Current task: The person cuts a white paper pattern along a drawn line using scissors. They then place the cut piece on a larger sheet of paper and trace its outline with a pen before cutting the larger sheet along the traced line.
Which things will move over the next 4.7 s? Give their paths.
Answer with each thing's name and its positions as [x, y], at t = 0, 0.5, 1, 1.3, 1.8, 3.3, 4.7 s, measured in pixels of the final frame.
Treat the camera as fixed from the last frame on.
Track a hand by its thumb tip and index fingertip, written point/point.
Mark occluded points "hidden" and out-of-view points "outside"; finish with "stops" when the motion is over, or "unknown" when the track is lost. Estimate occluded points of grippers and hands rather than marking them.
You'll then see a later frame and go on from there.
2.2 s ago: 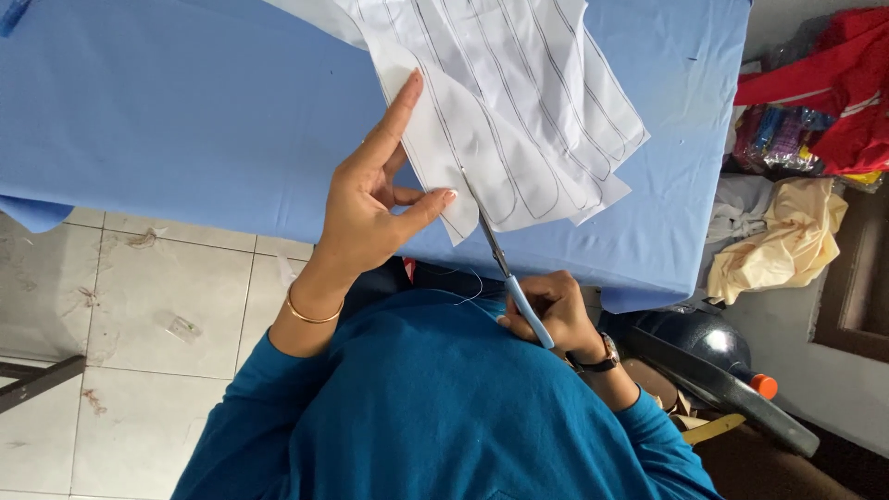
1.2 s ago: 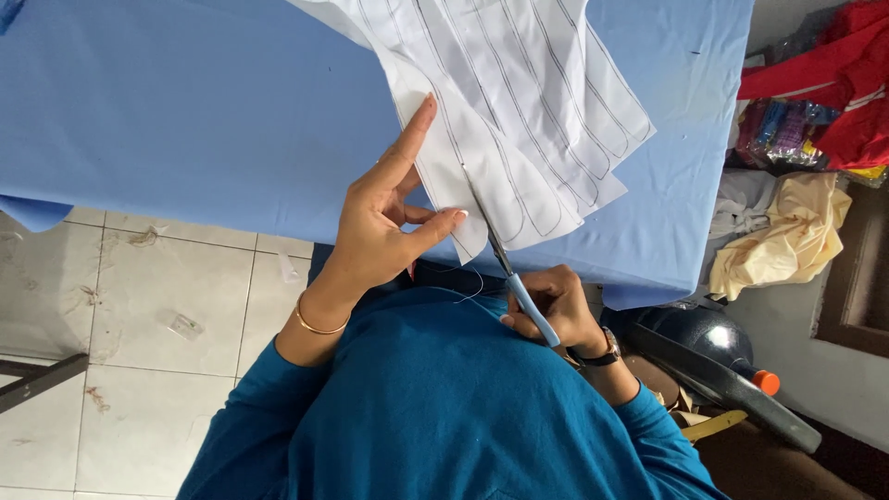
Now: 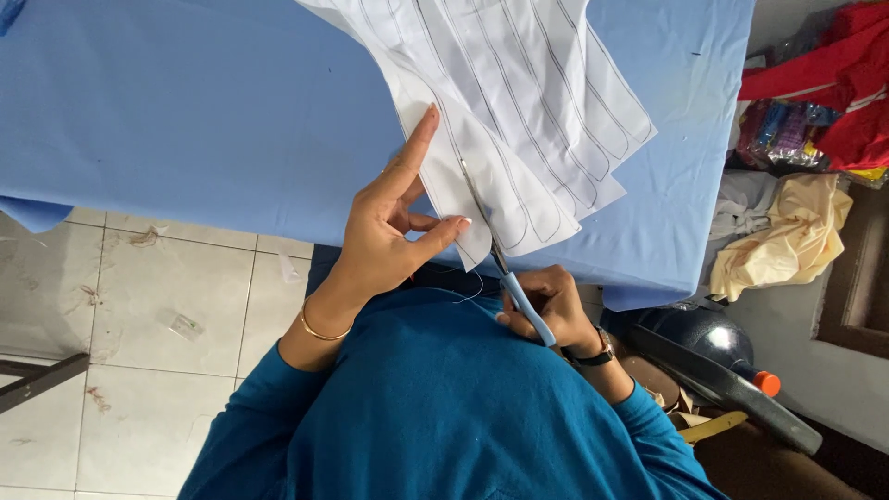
scissors with light blue handles: [501, 261] [496, 258] [491, 259] [493, 259] [485, 256] [472, 259] [468, 258]
white sheet with drawn pattern lines: [503, 111] [508, 116] [508, 117] [507, 118] [497, 121] [479, 129] [466, 131]
left hand: [464, 219]/[431, 118] [473, 230]/[440, 131] [472, 228]/[438, 131] [470, 232]/[434, 131] [433, 192]/[396, 110] [419, 194]/[376, 99] [410, 190]/[384, 117]
right hand: [496, 317]/[513, 318] [490, 311]/[511, 314] [483, 309]/[505, 315] [484, 308]/[506, 315] [480, 306]/[498, 313] [472, 316]/[495, 320] [467, 318]/[484, 317]

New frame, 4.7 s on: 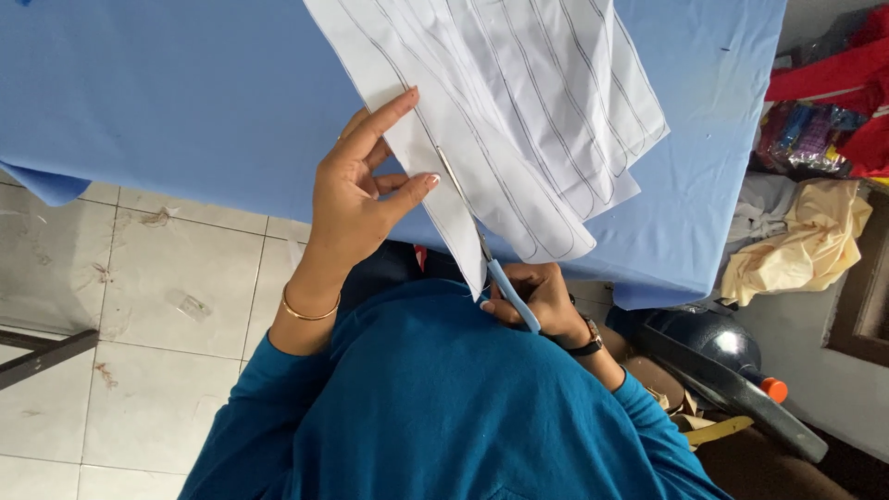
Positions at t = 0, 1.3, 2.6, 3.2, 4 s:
scissors with light blue handles: [485, 249] [553, 268] [540, 274] [454, 241] [426, 224]
white sheet with drawn pattern lines: [495, 117] [492, 104] [477, 118] stops
left hand: [434, 175]/[412, 98] [424, 184]/[386, 88] [398, 201]/[362, 109] [405, 212]/[365, 121] [406, 216]/[354, 118]
right hand: [481, 309]/[499, 308] [624, 344]/[582, 329] [639, 346]/[563, 329] [510, 313]/[466, 298] [484, 294]/[433, 288]

